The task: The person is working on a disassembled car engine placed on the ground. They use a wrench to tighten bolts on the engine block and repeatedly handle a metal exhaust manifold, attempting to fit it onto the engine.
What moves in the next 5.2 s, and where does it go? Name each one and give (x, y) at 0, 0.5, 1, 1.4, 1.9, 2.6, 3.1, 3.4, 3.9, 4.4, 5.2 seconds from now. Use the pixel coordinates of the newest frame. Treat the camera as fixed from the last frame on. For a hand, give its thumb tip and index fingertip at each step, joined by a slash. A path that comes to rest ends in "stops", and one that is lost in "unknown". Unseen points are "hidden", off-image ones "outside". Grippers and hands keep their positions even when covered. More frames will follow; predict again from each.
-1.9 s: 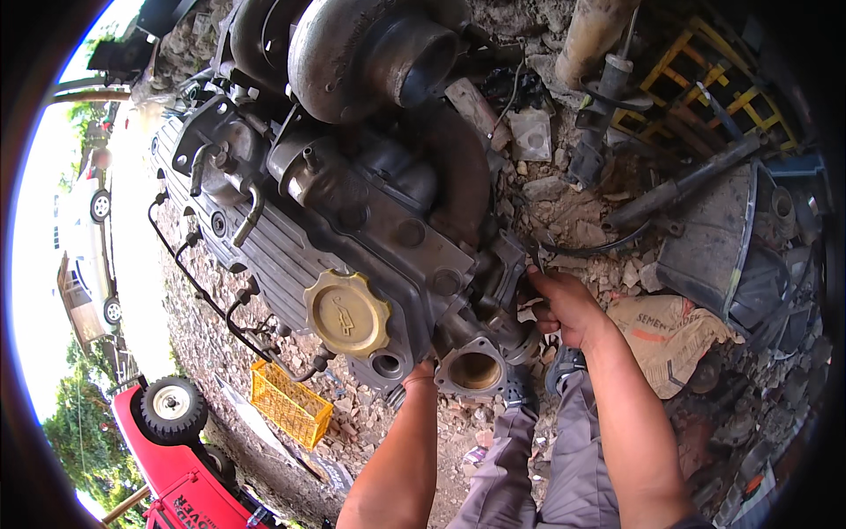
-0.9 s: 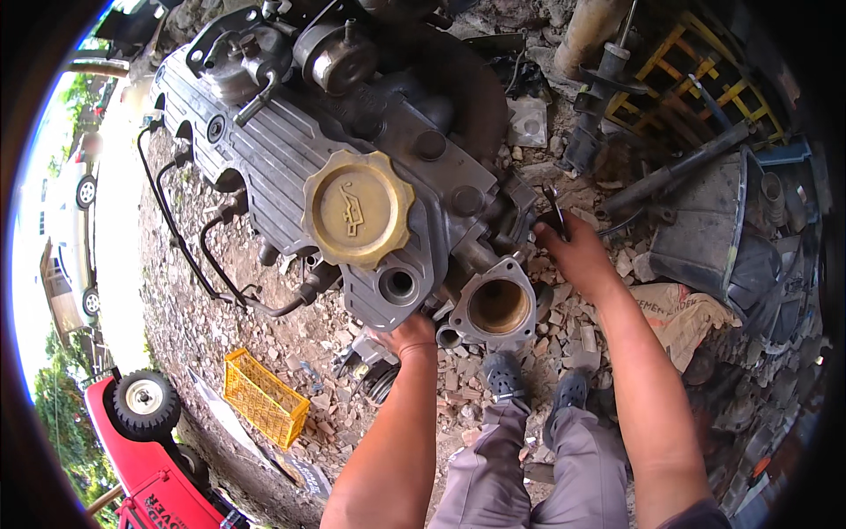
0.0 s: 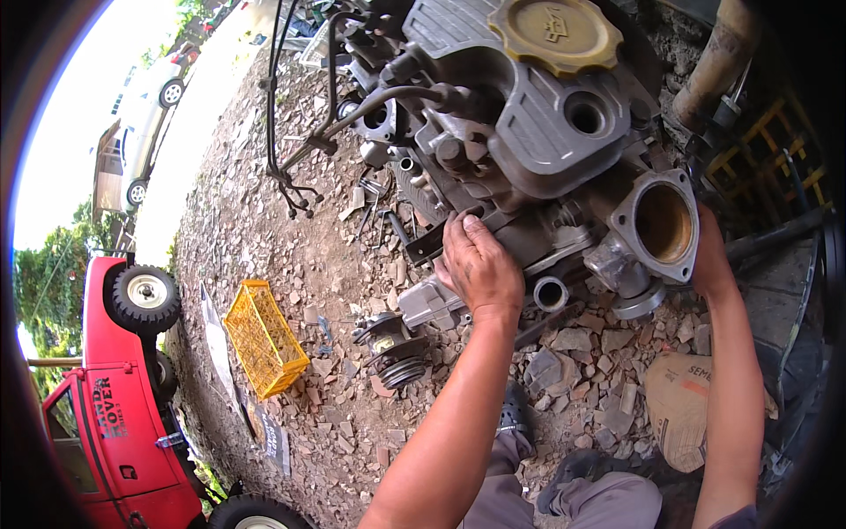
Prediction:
open-ended steel wrench: (659, 200) (666, 185) (673, 170) (674, 182) (665, 187) (676, 184) (681, 192) (685, 184) (682, 182) (691, 200) (702, 226)
slim steel spanner: hidden hidden hidden hidden (650, 171) (658, 171) (664, 171) (668, 171) hidden hidden hidden
left hand: (465, 217)/(462, 214) (532, 296)/(472, 239) (519, 289)/(460, 235) (516, 289)/(456, 234) unknown
right hand: (665, 206)/(656, 196) (675, 195)/(666, 189) (659, 178)/(653, 180) (660, 185)/(654, 178) (653, 183)/(640, 189) (658, 181)/(639, 181) (658, 186)/(652, 176) (662, 184)/(644, 179) (664, 179)/(645, 180) (662, 180)/(644, 184) (681, 227)/(672, 215)

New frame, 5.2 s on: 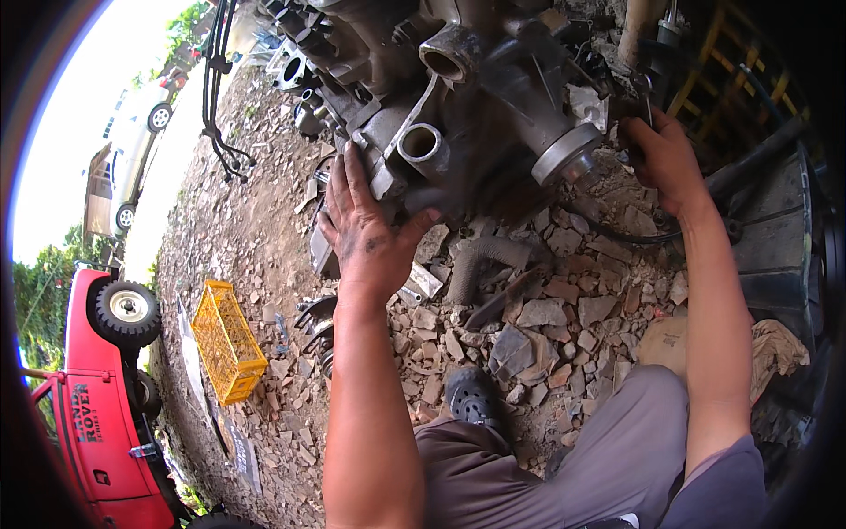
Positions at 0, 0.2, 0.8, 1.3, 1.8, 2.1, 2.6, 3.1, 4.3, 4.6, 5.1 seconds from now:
open-ended steel wrench: (648, 108) (655, 120) (677, 157) (656, 108) hidden hidden hidden (598, 180) hidden hidden (531, 212)
slim steel spanner: hidden (582, 76) (634, 135) (606, 76) (588, 251) (573, 306) (559, 296) hidden hidden hidden hidden
left hand: (431, 218)/(349, 149) (431, 216)/(344, 150) (429, 221)/(348, 156) (433, 220)/(348, 155) (450, 211)/(363, 139) (443, 213)/(358, 141) (439, 211)/(350, 141) (425, 226)/(345, 160) (417, 225)/(335, 168) (419, 230)/(336, 168) (430, 225)/(349, 149)
right hand: (621, 111)/(611, 110) (605, 90)/(595, 105) (650, 160)/(646, 176) (636, 113)/(631, 130) (638, 131)/(627, 124) (575, 318)/(580, 311) (564, 305)/(568, 299) (596, 179)/(586, 171) (515, 163)/(511, 141) (517, 164)/(513, 143) (538, 204)/(531, 200)

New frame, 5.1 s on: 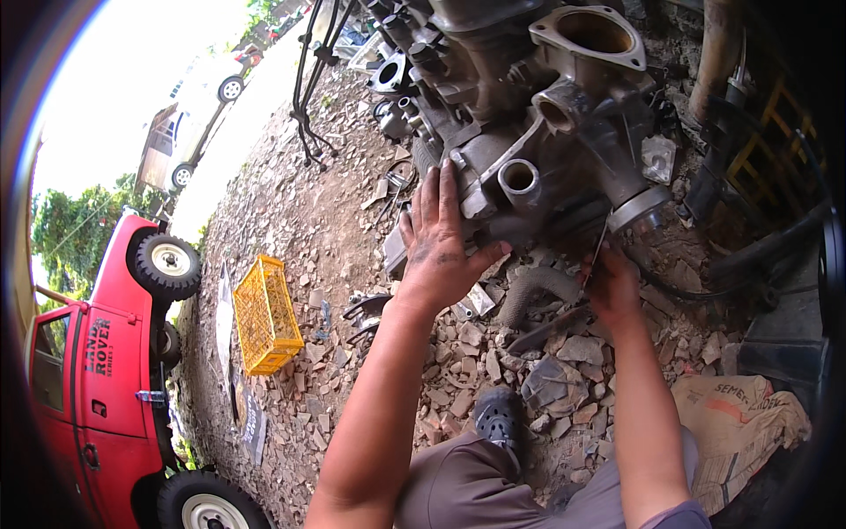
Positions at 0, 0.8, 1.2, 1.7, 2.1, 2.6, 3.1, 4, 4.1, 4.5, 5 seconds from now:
open-ended steel wrench: (596, 254) (537, 333) (533, 344) (518, 353) (526, 357) stops
shiny combination wrench: (448, 298) (448, 298) (458, 297) (476, 337) (535, 320) hidden hidden (758, 220) (731, 210) (702, 216) (649, 216)
left hand: (505, 249)/(442, 163) (478, 317)/(462, 312) (473, 317)/(462, 319) (476, 358)/(477, 359) (505, 341)/(498, 328) (547, 260)/(507, 139) (532, 222)/(509, 150) (536, 217)/(497, 149) (537, 220)/(496, 149) (520, 218)/(485, 145) (488, 207)/(452, 134)
right hand: (602, 247)/(596, 242) (541, 347)/(536, 332) (537, 360)/(539, 341) (528, 352)/(515, 331) (566, 338)/(559, 326) (697, 242)/(695, 244) (690, 185)/(687, 192) (764, 231)/(767, 228) (738, 230)/(740, 229) (696, 233)/(695, 229) (626, 210)/(617, 202)

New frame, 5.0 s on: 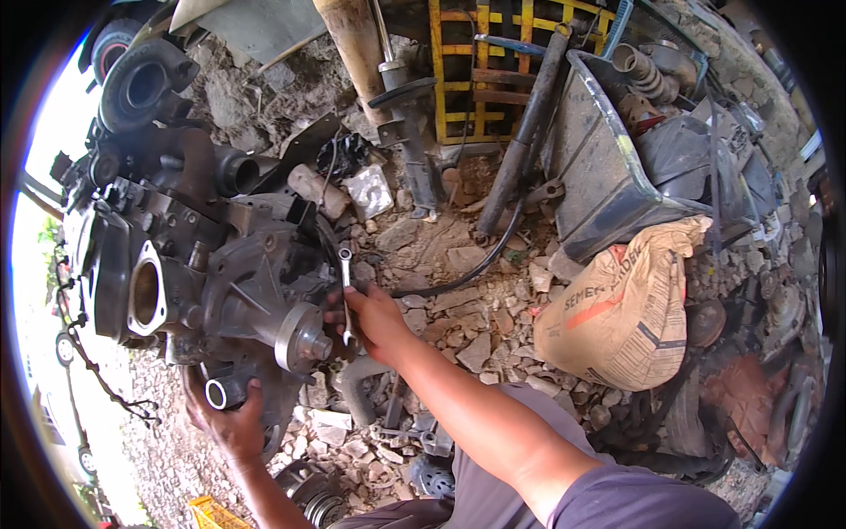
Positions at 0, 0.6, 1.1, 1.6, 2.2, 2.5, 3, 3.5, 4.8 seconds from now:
shiny combination wrench: (346, 294) (309, 292) hidden hidden (372, 350) (397, 402) (370, 417) hidden (361, 426)
left hand: (250, 389)/(189, 362) (254, 386)/(205, 366) (256, 385)/(206, 365) (257, 384)/(207, 365) (275, 387)/(200, 349) (261, 485)/(232, 472) (297, 505)/(282, 499) (250, 452)/(246, 447) (244, 429)/(247, 428)
right hand: (346, 288)/(339, 283) (318, 304)/(309, 298) (303, 318)/(294, 302) (306, 315)/(295, 305) (388, 356)/(383, 359) (405, 395)/(399, 394) (379, 412)/(369, 409) (361, 402)/(358, 402) (380, 427)/(375, 422)

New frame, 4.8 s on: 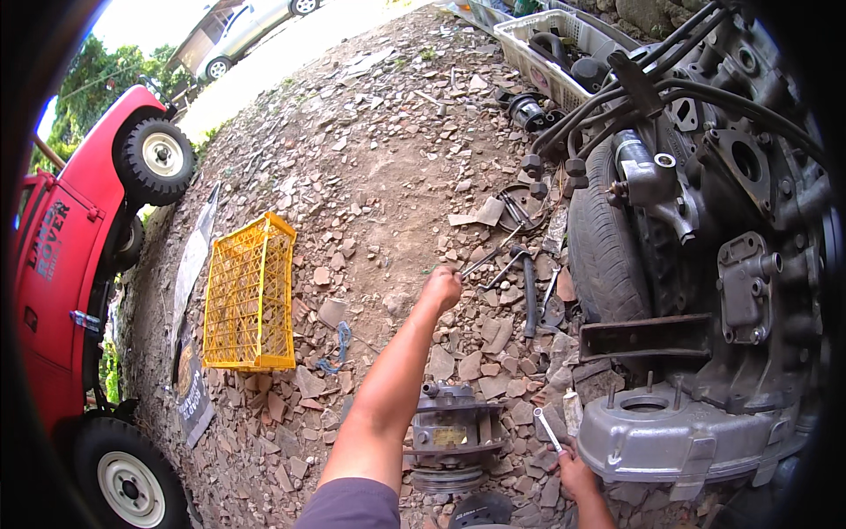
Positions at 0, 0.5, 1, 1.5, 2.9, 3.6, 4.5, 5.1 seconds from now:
long dark ring spanner: (486, 257) (494, 302) (570, 504) (665, 466) hidden hidden hidden hidden
left hand: (458, 276)/(456, 275) (460, 325)/(457, 322) (536, 506)/(528, 494) (701, 502)/(690, 468) (757, 399)/(749, 350) (760, 406)/(753, 355) (763, 409)/(754, 351) (768, 423)/(761, 375)
right hand: (560, 454)/(557, 442) (562, 440)/(559, 427) (572, 494)/(559, 482) (676, 446)/(669, 442) (733, 402)/(744, 385) (763, 409)/(757, 397) (772, 381)/(753, 359) (764, 376)/(757, 358)

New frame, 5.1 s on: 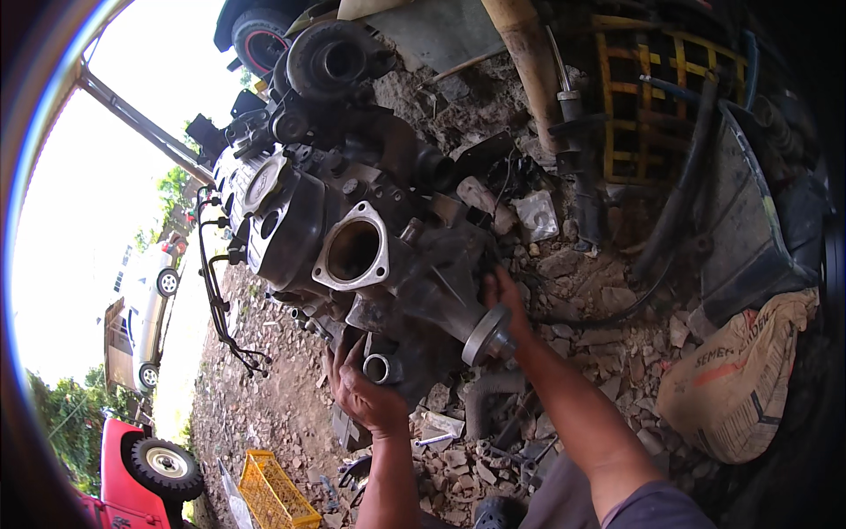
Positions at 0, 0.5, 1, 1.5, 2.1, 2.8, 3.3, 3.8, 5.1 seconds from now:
long dark ring spanner: hidden hidden hidden hidden (566, 236) (522, 288) hidden hidden hidden
left hand: (345, 368)/(364, 339) (348, 369)/(370, 351) (344, 374)/(377, 356) (344, 380)/(377, 360) (351, 365)/(379, 347) (445, 367)/(375, 322) (414, 350)/(372, 332) (407, 354)/(365, 332) (407, 354)/(365, 334)
right hand: (482, 273)/(479, 266) (477, 288)/(487, 273) (465, 295)/(470, 276) (522, 209)/(517, 202) (551, 262)/(545, 267) (492, 324)/(503, 305) (522, 278)/(520, 266) (490, 282)/(485, 270) (497, 280)/(488, 276)

